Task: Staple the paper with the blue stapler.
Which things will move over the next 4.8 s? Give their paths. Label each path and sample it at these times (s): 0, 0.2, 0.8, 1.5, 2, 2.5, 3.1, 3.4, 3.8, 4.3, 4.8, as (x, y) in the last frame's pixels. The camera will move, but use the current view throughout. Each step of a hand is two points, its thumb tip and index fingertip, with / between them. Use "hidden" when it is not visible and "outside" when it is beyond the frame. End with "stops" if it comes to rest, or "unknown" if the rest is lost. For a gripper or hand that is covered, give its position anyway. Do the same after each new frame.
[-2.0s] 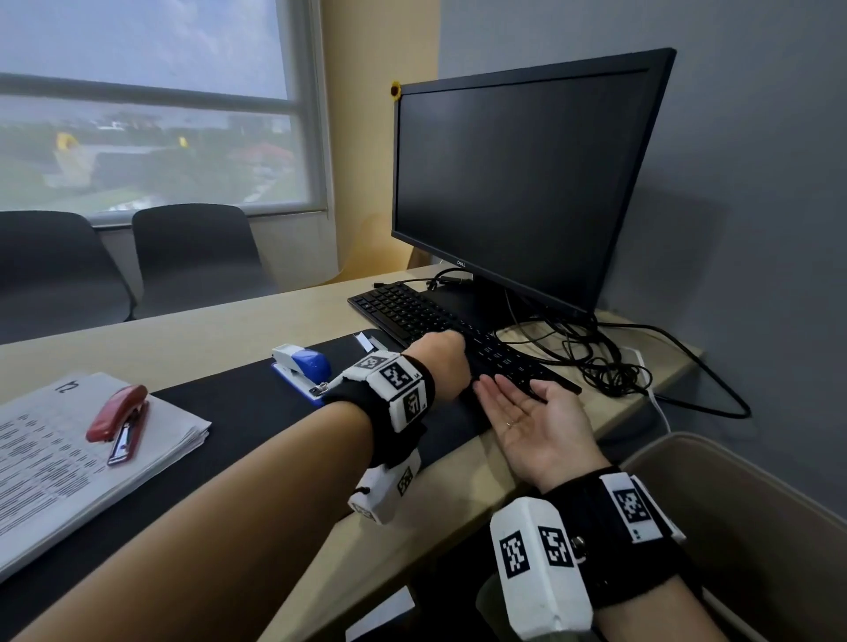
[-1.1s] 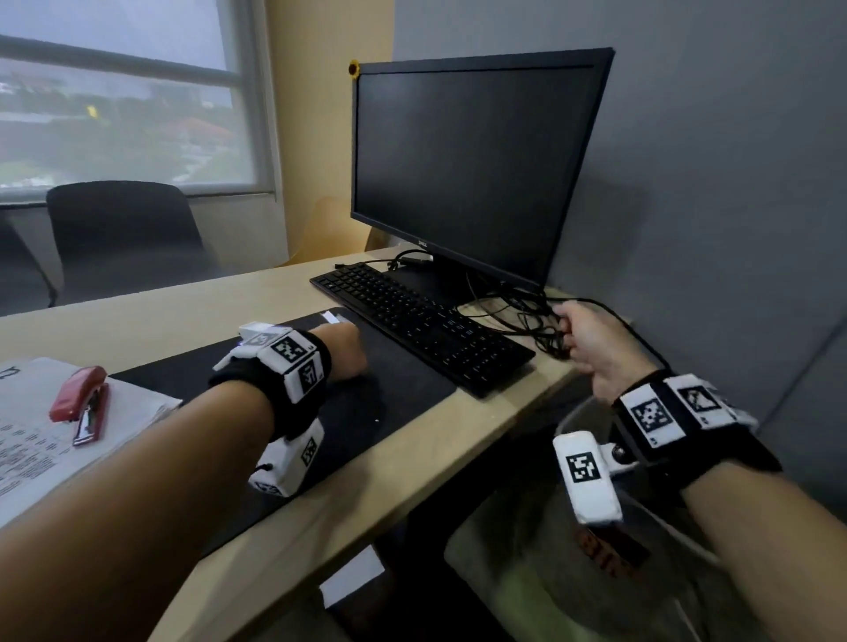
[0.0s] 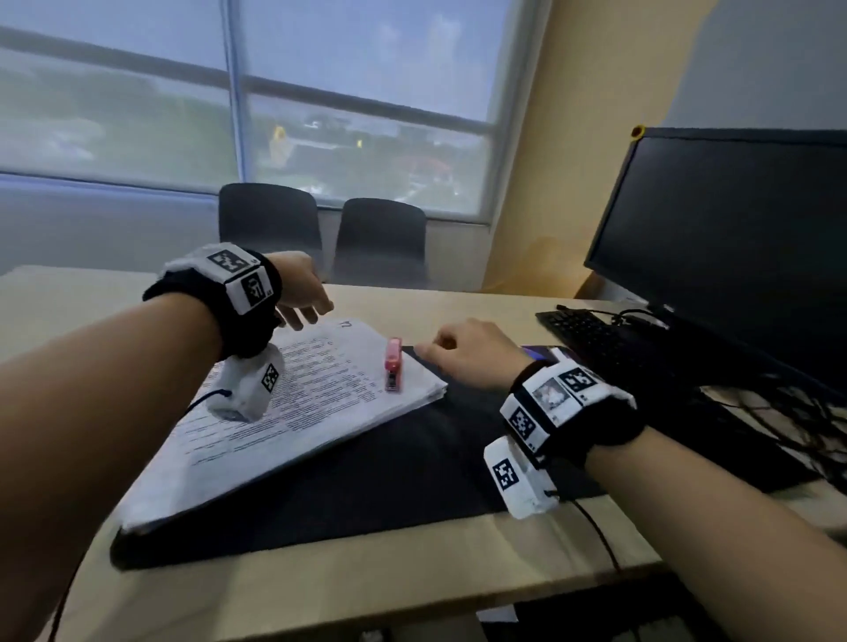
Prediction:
stack of printed paper: (298, 400) (298, 400) (285, 407) (288, 395) (351, 225) (343, 257) (347, 275) (361, 267) (357, 268) (350, 271) (347, 273)
red stapler: (393, 363) (389, 376) (471, 371) (465, 358) (456, 340) stops
left hand: (330, 306)/(319, 316) (236, 335)/(218, 340) (267, 365)/(218, 358) (261, 344)/(264, 329) (291, 232)/(278, 217) (293, 161)/(252, 165) (236, 62)/(231, 99) (310, 61)/(257, 76) (295, 126)/(293, 131) (270, 133)/(255, 18) (263, 85)/(242, 59)
right hand: (416, 343)/(435, 366) (362, 342)/(397, 358) (466, 359)/(484, 365) (403, 356)/(454, 355) (395, 230)/(401, 227) (403, 222)/(442, 202) (409, 189)/(448, 99) (434, 166)/(446, 149) (417, 172)/(439, 156) (425, 139)/(433, 89) (428, 144)/(448, 94)

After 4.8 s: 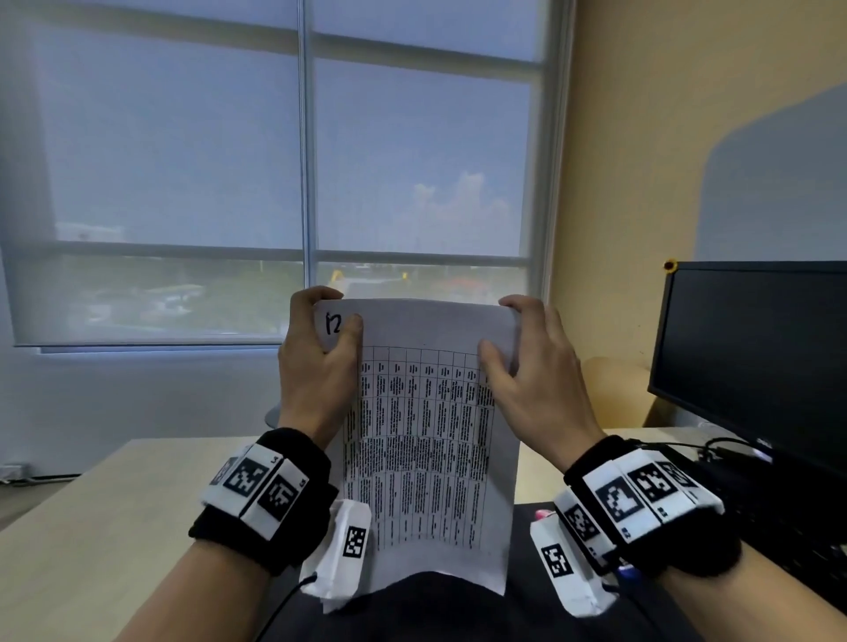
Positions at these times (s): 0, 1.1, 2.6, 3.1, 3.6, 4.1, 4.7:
blue and white stapler: (627, 573) hidden (444, 237) (370, 243) (356, 262) (358, 263) (446, 222)
left hand: (353, 313)/(338, 298) (381, 383)/(382, 380) (381, 385)/(383, 384) (382, 384)/(385, 385) (386, 381)/(384, 395) (388, 392)/(389, 400) (380, 383)/(383, 381)
right hand: (487, 339)/(500, 299) (461, 421)/(490, 416) (446, 211)/(453, 221) (366, 225)/(386, 231) (353, 230)/(362, 256) (356, 229)/(365, 253) (471, 179)/(452, 211)

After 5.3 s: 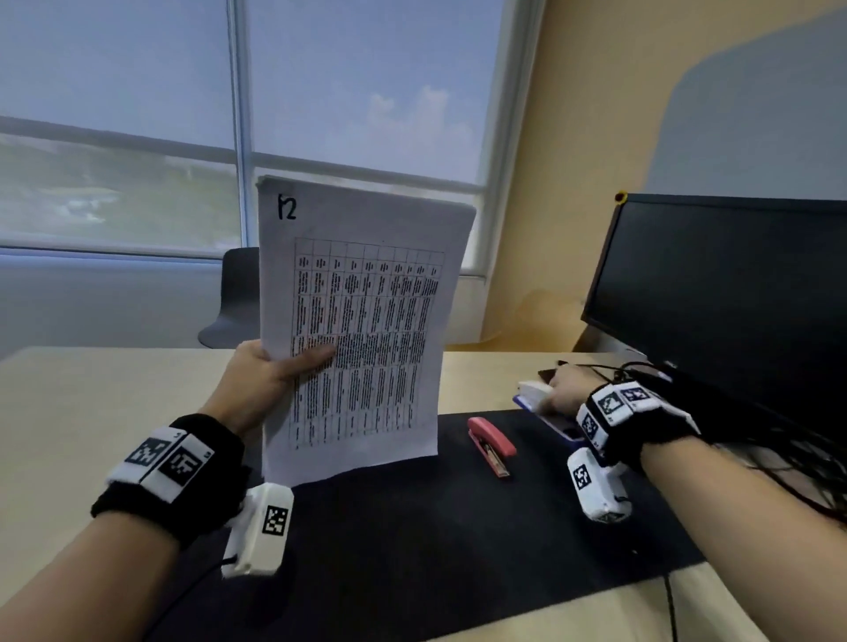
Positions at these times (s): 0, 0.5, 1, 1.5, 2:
stack of printed paper: (360, 334) (360, 335) (388, 317) (372, 469) (361, 492)
red stapler: (491, 443) (494, 449) (520, 445) hidden hidden
left hand: (328, 350)/(330, 344) (329, 363)/(325, 350) (340, 336)/(345, 333) (322, 481)/(295, 463) (301, 477)/(265, 482)
right hand: (532, 414)/(551, 411) (471, 419)/(514, 428) (474, 362)/(515, 404) (444, 448)/(459, 459) (409, 471)/(442, 459)

